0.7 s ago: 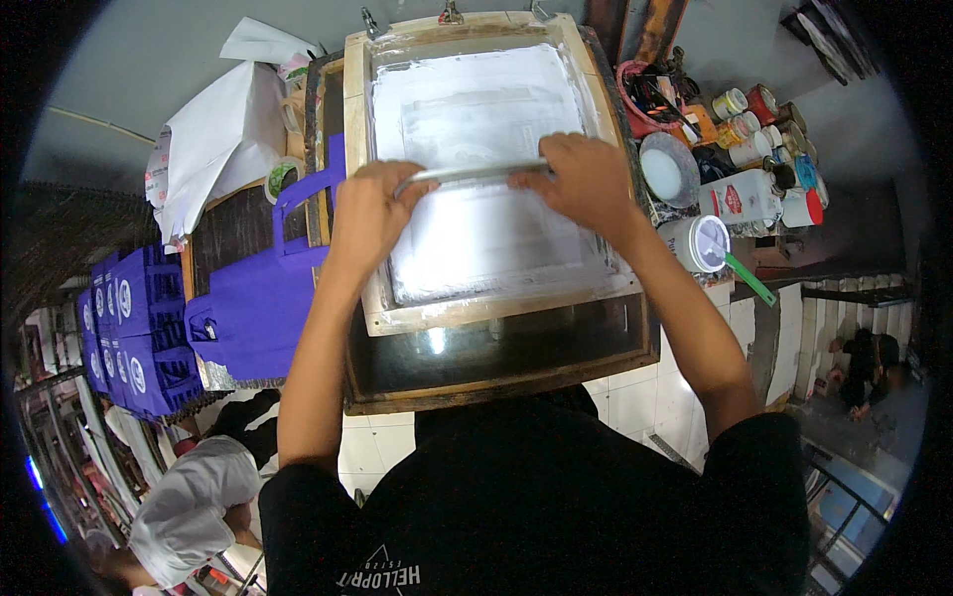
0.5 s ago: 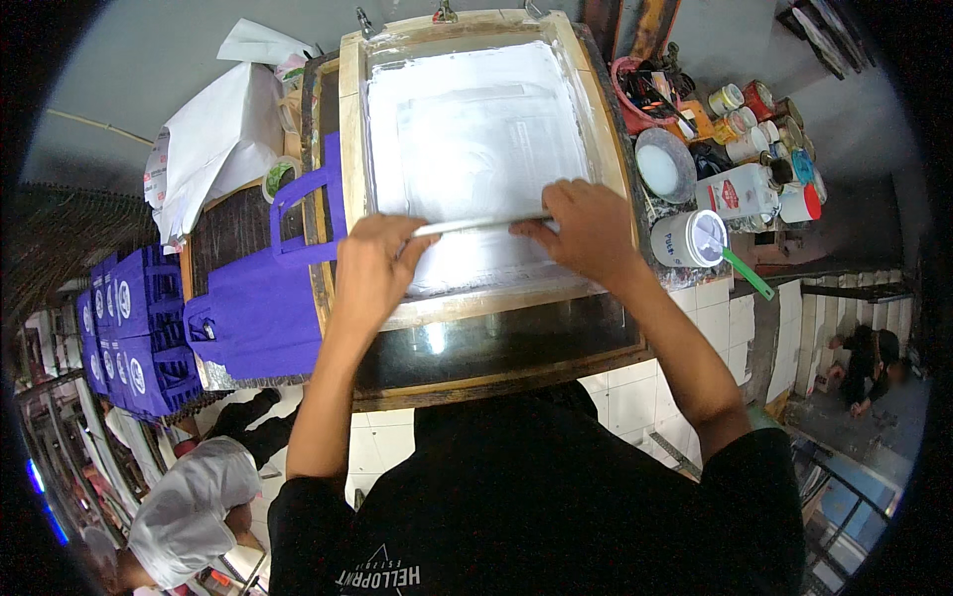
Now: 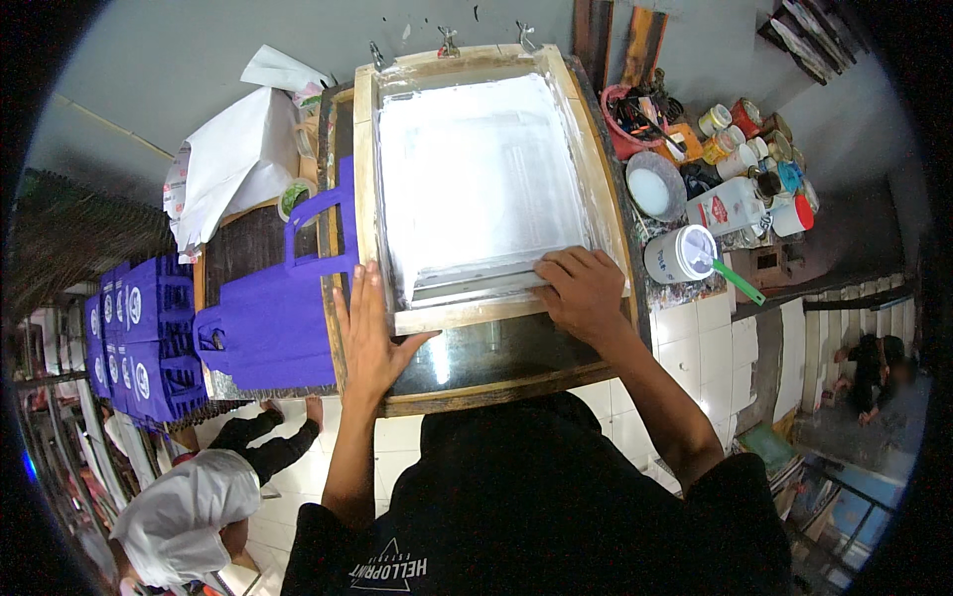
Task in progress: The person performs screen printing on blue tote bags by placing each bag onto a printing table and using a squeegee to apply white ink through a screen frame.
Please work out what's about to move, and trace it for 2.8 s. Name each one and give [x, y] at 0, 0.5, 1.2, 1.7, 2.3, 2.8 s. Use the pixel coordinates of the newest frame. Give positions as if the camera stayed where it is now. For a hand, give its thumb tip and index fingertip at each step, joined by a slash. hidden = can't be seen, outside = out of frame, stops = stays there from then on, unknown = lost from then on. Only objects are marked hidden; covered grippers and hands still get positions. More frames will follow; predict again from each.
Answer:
long metal squeegee: [488, 276] [475, 111] hidden hidden hidden hidden
wooden screen printing frame: [484, 186] [462, 153] [447, 9] outside outside outside
blue tote bag: [331, 216] [432, 248] [407, 234] [215, 341] [82, 435] [82, 435]
blue tote bag: [272, 328] [272, 328] [272, 328] [272, 328] [282, 322] [354, 280]
left hand: [432, 336]/[377, 274] [398, 269]/[393, 247] [336, 267]/[330, 268] [197, 342]/[174, 340] [323, 346]/[335, 329] [428, 299]/[443, 268]
right hand: [539, 293]/[543, 273] [567, 134]/[600, 119] outside outside outside unknown

